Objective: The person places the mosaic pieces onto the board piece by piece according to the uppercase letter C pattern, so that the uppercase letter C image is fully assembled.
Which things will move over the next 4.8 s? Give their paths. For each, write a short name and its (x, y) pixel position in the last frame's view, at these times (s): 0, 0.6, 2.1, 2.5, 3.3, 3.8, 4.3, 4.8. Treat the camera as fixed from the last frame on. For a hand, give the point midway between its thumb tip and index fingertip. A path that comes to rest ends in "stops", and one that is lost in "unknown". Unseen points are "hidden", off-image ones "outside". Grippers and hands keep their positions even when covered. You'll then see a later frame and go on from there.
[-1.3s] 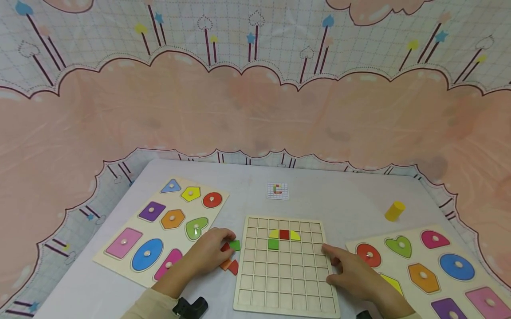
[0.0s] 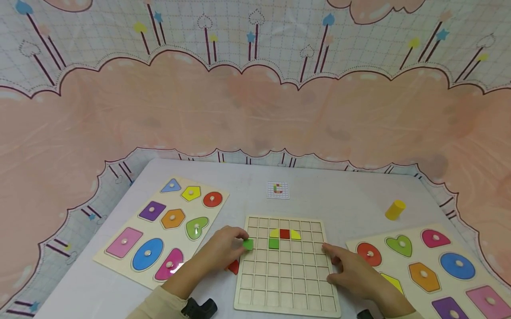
green square tile: (248, 245) (258, 252) (273, 255) stops
left hand: (243, 244) (253, 251) (268, 255) (269, 255) (249, 246) (230, 244) stops

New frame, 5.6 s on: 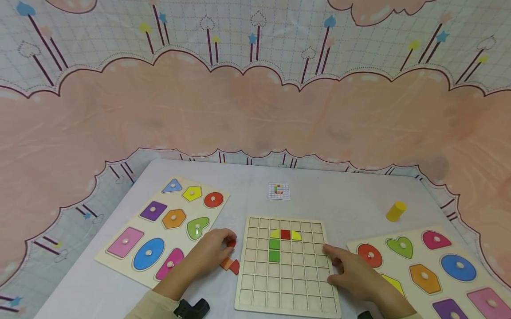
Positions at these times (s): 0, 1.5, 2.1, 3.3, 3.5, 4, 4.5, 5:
red quarter-circle tile: (231, 244) (232, 244) (233, 242) (262, 260) (266, 263) (271, 267) stops
left hand: (231, 246) (231, 243) (234, 244) (261, 261) (266, 264) stops

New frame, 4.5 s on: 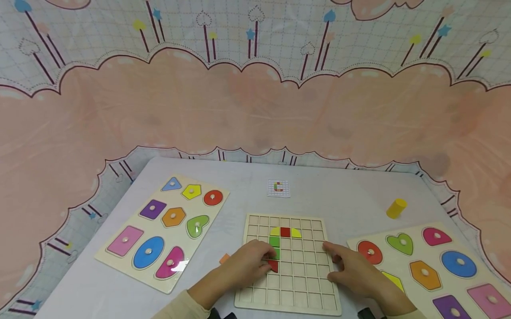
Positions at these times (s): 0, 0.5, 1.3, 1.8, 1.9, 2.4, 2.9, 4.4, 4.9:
orange square tile: (225, 260) (225, 260) (225, 260) (225, 260) (225, 260) hidden hidden (221, 254) (236, 251)
left hand: (269, 262) (270, 262) (270, 262) (267, 257) (267, 255) (252, 249) (227, 246) (218, 253) (234, 250)
right hand: (319, 260) (319, 260) (318, 260) (314, 255) stops

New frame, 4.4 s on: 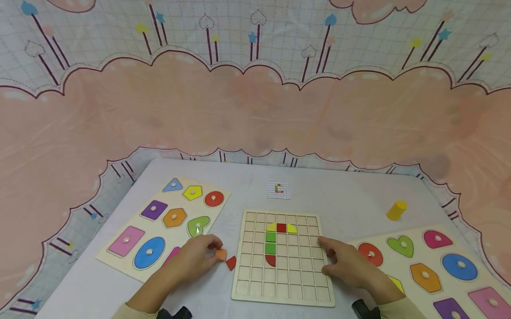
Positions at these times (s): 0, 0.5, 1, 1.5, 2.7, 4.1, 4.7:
orange square tile: (221, 254) (237, 252) (260, 254) (276, 258) (282, 262) stops
left hand: (218, 254) (234, 251) (256, 254) (272, 257) (276, 260) (251, 253) (235, 255)

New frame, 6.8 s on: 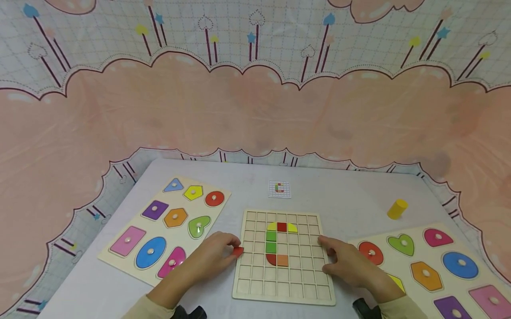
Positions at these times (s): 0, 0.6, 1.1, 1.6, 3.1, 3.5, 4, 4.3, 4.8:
red quarter-circle tile: (238, 252) (258, 254) (273, 255) (283, 257) (294, 260) stops
left hand: (236, 252) (256, 253) (269, 256) (279, 257) (290, 260) (290, 260) (288, 259) (281, 255) (259, 239)

